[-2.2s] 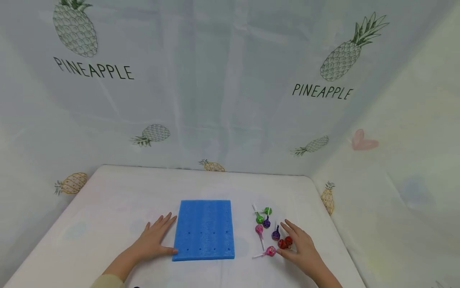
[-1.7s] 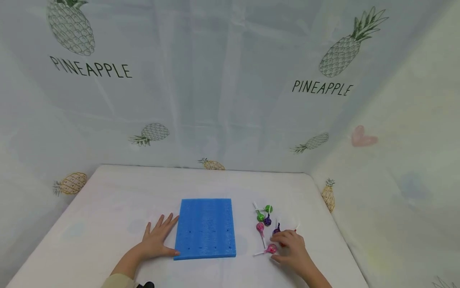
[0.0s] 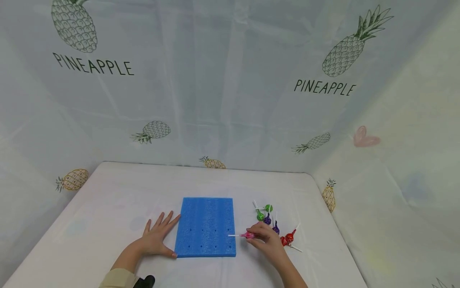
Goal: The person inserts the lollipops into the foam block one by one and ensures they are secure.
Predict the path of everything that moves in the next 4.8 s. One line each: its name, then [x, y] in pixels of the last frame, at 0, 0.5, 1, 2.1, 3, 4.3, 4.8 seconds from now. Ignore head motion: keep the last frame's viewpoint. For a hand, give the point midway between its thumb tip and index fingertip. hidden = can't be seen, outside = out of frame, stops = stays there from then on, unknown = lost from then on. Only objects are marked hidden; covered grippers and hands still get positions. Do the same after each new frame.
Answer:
pink lollipop: [249, 235] [236, 229] [223, 222] [195, 217] [192, 217] [191, 221] [191, 221]
right hand: [248, 239] [233, 231] [221, 225] [191, 219] [188, 220] [187, 225] [187, 225]

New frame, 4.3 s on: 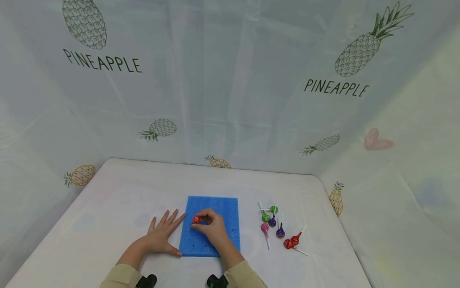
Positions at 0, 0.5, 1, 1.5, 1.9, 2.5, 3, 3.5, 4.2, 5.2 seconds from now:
right hand: [193, 224] [192, 225] [192, 224] [211, 223] [232, 224] [257, 228] [274, 229] [279, 235] [280, 236] [277, 230]

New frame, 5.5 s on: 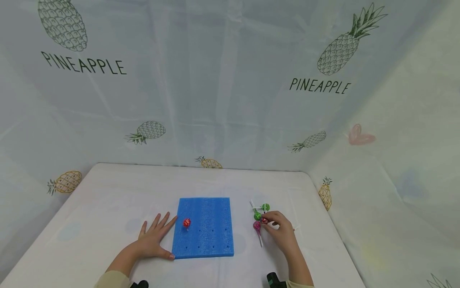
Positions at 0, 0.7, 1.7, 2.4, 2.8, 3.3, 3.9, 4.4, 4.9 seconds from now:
purple lollipop: [264, 221] [246, 218] [218, 218] [204, 219] [202, 220] stops
right hand: [264, 224] [245, 221] [218, 221] [204, 222] [201, 222] [200, 223] stops

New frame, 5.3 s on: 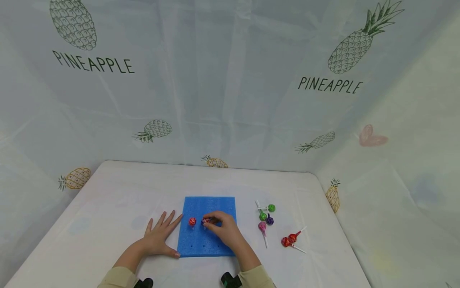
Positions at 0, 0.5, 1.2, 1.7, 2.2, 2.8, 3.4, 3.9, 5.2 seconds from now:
pink lollipop: [262, 226] [262, 226] hidden hidden [262, 227] [262, 227] [260, 226] [251, 220] [228, 217]
right hand: [203, 225] [209, 225] [241, 228] [255, 228] [260, 229] [260, 230] [258, 230] [250, 223] [226, 219]

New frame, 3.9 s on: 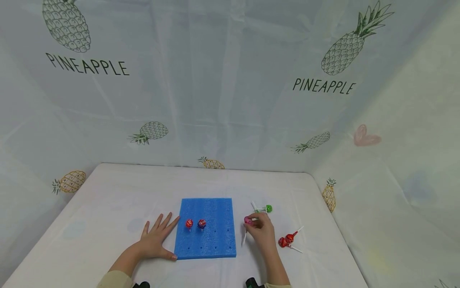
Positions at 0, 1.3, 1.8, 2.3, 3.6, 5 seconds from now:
pink lollipop: [248, 221] [225, 218] [222, 218] [219, 220] [214, 224] [215, 224]
right hand: [247, 224] [222, 220] [219, 222] [215, 223] [211, 228] [231, 224]

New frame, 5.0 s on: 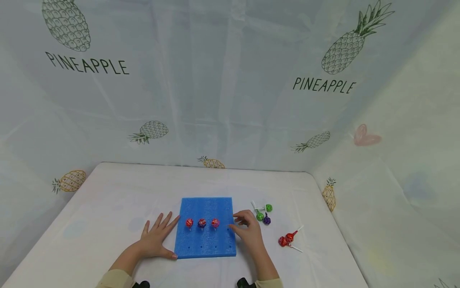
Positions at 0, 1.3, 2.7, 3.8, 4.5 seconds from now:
green lollipop: [259, 216] [260, 216] [255, 218] [244, 226] [237, 221]
right hand: [232, 223] [260, 220] [254, 222] [244, 229] [238, 224]

